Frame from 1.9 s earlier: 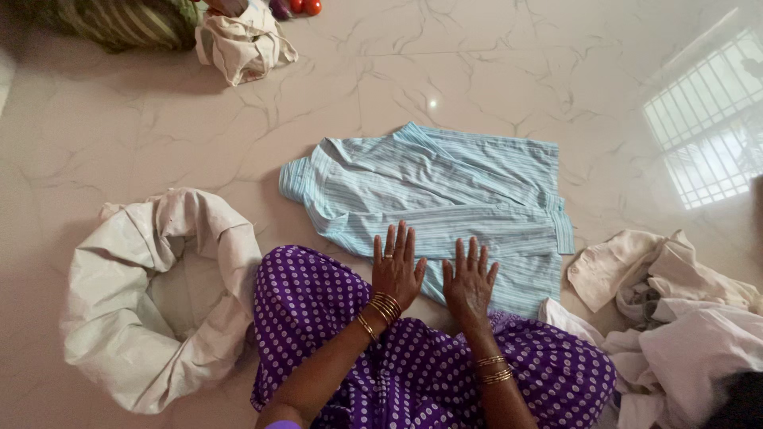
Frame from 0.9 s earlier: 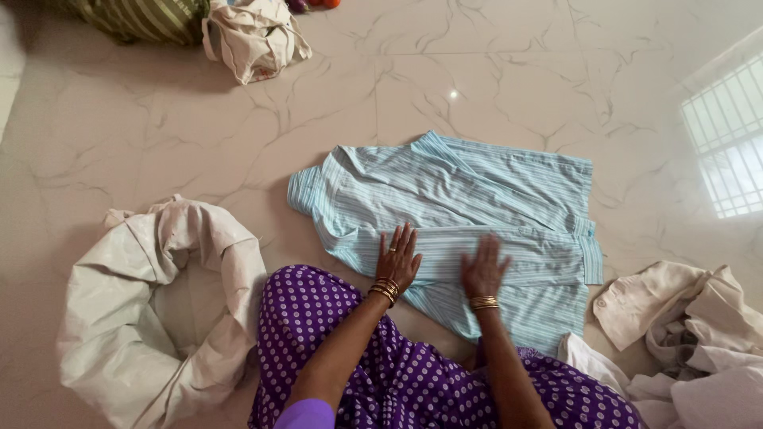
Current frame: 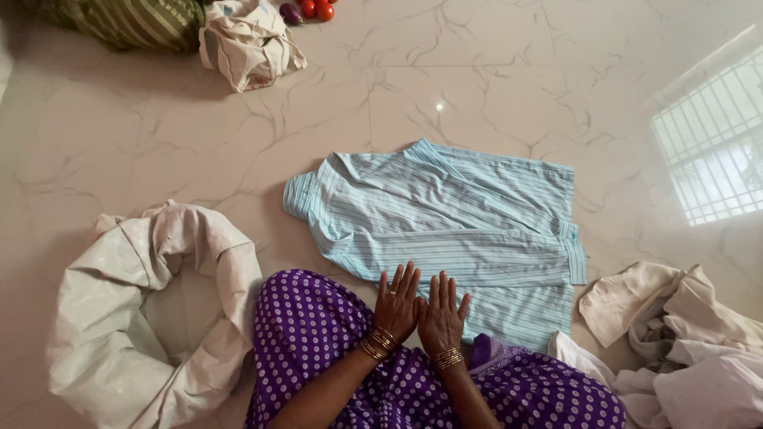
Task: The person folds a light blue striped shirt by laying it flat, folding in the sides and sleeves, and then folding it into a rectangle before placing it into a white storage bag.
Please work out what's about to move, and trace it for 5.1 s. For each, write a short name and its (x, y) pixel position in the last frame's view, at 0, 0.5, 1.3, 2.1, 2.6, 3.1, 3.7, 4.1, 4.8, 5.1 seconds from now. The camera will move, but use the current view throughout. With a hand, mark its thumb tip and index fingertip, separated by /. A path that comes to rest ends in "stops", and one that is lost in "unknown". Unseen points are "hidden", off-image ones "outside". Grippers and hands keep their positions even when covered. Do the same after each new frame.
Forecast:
light blue striped shirt: (445, 232) (442, 235) (455, 239) (459, 238) (472, 250) (475, 241) (472, 244) (468, 246) (478, 254) (485, 257)
left hand: (422, 296)/(415, 268) (418, 295)/(409, 267) (418, 271)/(416, 246) (434, 229)/(429, 205) (435, 224)/(429, 201) (437, 220)/(434, 202) (431, 222)/(428, 200) (428, 222)/(426, 200) (401, 207)/(389, 183) (364, 199)/(350, 177)
right hand: (422, 300)/(436, 276) (416, 297)/(431, 275) (477, 260)/(501, 249) (452, 233)/(469, 216) (510, 232)/(528, 227) (468, 153)/(472, 155) (532, 206)/(555, 195) (523, 230)/(546, 218) (487, 245)/(509, 229) (488, 247)/(512, 232)

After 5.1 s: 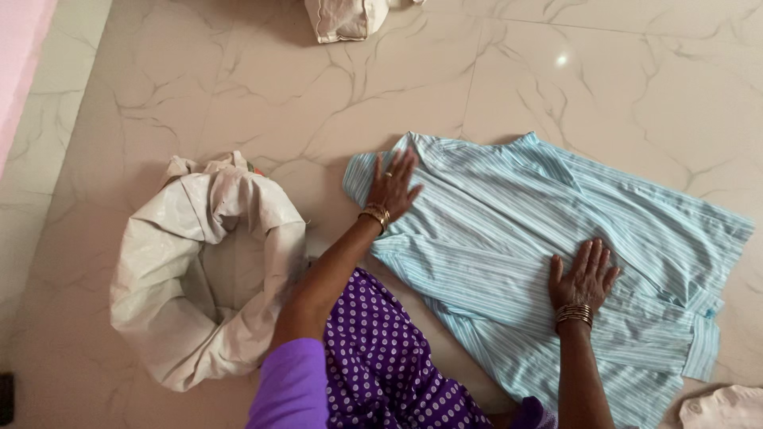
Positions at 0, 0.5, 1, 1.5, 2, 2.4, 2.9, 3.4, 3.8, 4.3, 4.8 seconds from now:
light blue striped shirt: (548, 268) (548, 262) (553, 262) (552, 253) (535, 254) (515, 246) (508, 244) (511, 247) (533, 241) (537, 233) (537, 233)
left hand: (415, 178)/(402, 151) (437, 214)/(434, 186) (398, 182)/(416, 162) (413, 183)/(455, 178) (472, 260)/(474, 228) (443, 254)/(444, 223) (444, 258)/(444, 228) (444, 259)/(444, 227) (474, 231)/(472, 202) (493, 195)/(486, 166) (494, 194)/(489, 164)
right hand: (555, 256)/(590, 241) (558, 255)/(592, 240) (560, 250)/(593, 235) (562, 246)/(596, 232) (538, 250)/(566, 234) (609, 302)/(646, 296) (553, 277)/(584, 260) (543, 258)/(571, 238) (496, 221)/(521, 199) (609, 214)/(647, 211) (660, 190)/(701, 184)

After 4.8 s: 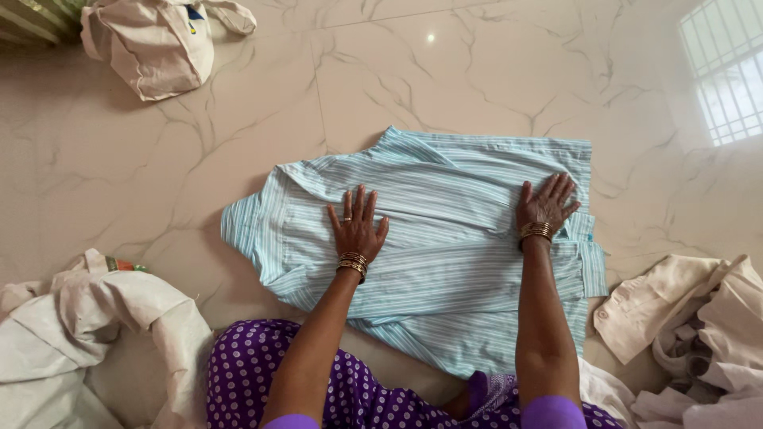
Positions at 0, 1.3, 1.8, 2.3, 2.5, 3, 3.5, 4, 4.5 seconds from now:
light blue striped shirt: (433, 244) (419, 245) (424, 244) (419, 247) (412, 242) (419, 256) (409, 248) stops
left hand: (385, 219)/(372, 192) (377, 221)/(365, 195) (379, 224)/(368, 197) (394, 298)/(389, 265) (363, 301)/(359, 271) (357, 314)/(345, 281) (330, 318)/(339, 301) (327, 309)/(332, 303) (322, 312)/(328, 315)
right hand: (518, 181)/(546, 168) (464, 273)/(481, 243) (498, 280)/(521, 253) (426, 308)/(440, 276) (495, 287)/(525, 273) (496, 307)/(527, 297) (483, 374)/(490, 355) (521, 328)/(525, 323) (539, 346)/(541, 341)

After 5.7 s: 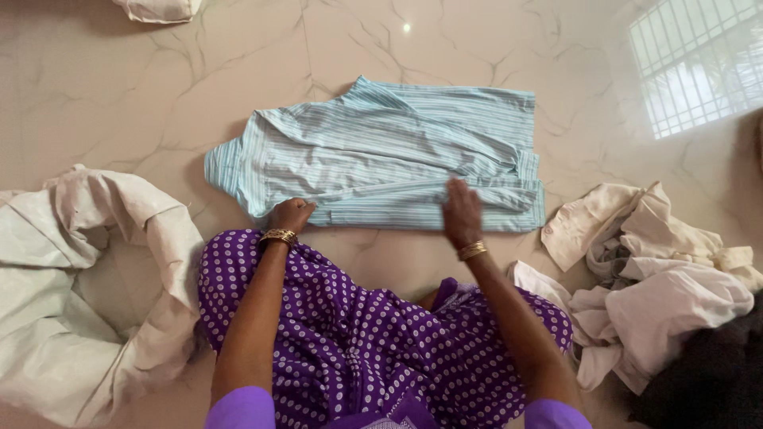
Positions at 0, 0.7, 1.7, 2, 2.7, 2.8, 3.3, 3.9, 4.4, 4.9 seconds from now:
light blue striped shirt: (384, 161) (390, 157) (394, 165) (389, 165) (395, 179) (394, 185) (403, 182) (395, 184) stops
left hand: (316, 205)/(308, 217) (372, 211)/(364, 193) (377, 225)/(375, 219) (401, 236)/(403, 209) (388, 235)/(390, 210) (388, 234)/(390, 210) (373, 215)/(367, 192) (378, 190)/(373, 167) (387, 163)/(379, 139) (381, 163)/(378, 140)
right hand: (441, 200)/(450, 182) (451, 204)/(473, 185) (532, 227)/(544, 232) (410, 221)/(419, 196) (410, 219)/(422, 194) (445, 214)/(465, 193) (430, 205)/(448, 183) (457, 183)/(480, 169) (398, 183)/(418, 164) (390, 137)/(405, 116)

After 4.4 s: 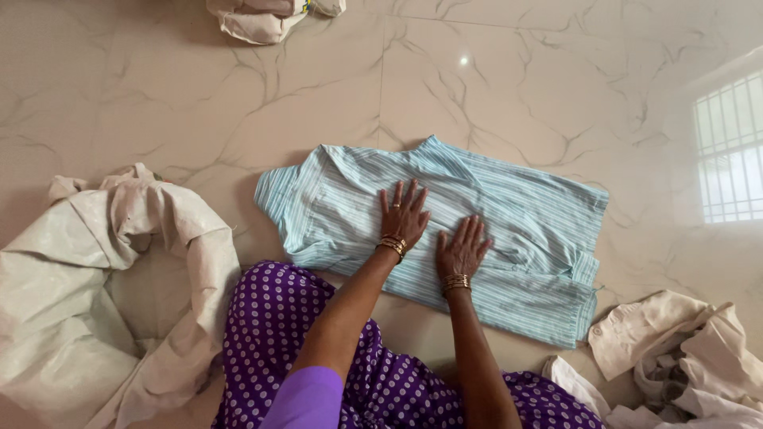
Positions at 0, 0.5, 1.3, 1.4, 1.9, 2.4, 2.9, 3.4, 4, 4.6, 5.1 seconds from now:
light blue striped shirt: (435, 232) (435, 229) (436, 230) (436, 233) (448, 232) (453, 223) (443, 227) (449, 231) (454, 238) (452, 232) (444, 230)
left hand: (432, 210)/(429, 183) (426, 209)/(427, 185) (434, 197)/(428, 169) (433, 197)/(428, 169) (436, 197)/(430, 170) (435, 196)/(430, 170) (422, 208)/(415, 181) (413, 189)/(405, 164) (382, 185)/(372, 159) (341, 141)/(379, 128) (379, 159)/(413, 153)
right hand: (439, 231)/(464, 215) (440, 182)/(459, 163) (499, 186)/(521, 169) (527, 187)/(551, 173) (575, 202)/(605, 208) (451, 212)/(479, 193) (441, 239)/(467, 219) (491, 242)/(524, 234) stops

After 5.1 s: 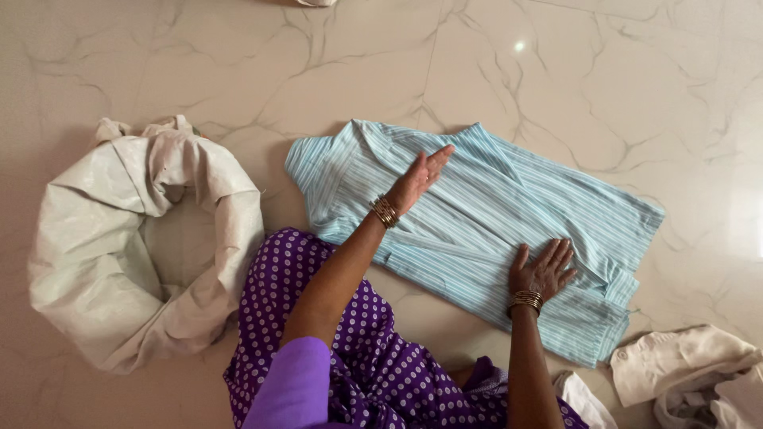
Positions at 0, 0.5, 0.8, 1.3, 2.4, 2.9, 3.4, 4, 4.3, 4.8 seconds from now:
light blue striped shirt: (475, 229) (464, 221) (456, 215) (460, 212) (462, 205) (455, 229) (442, 239) (427, 232) stops
left hand: (415, 150)/(450, 147) (452, 192)/(447, 163) (467, 183)/(469, 157) (468, 177)/(470, 149) (456, 132)/(456, 115) (428, 164)/(436, 159) (404, 202)/(407, 202) (393, 203)/(391, 202) (386, 202)/(388, 200) (384, 205)/(389, 201)
right hand: (525, 245)/(560, 239) (557, 221)/(593, 219) (499, 203)/(524, 184) (575, 184)/(605, 168) (642, 190)/(651, 177) (658, 237)/(656, 231) (624, 284)/(616, 274) (591, 222)/(610, 215) (640, 245)/(642, 251) (642, 252)/(661, 257)

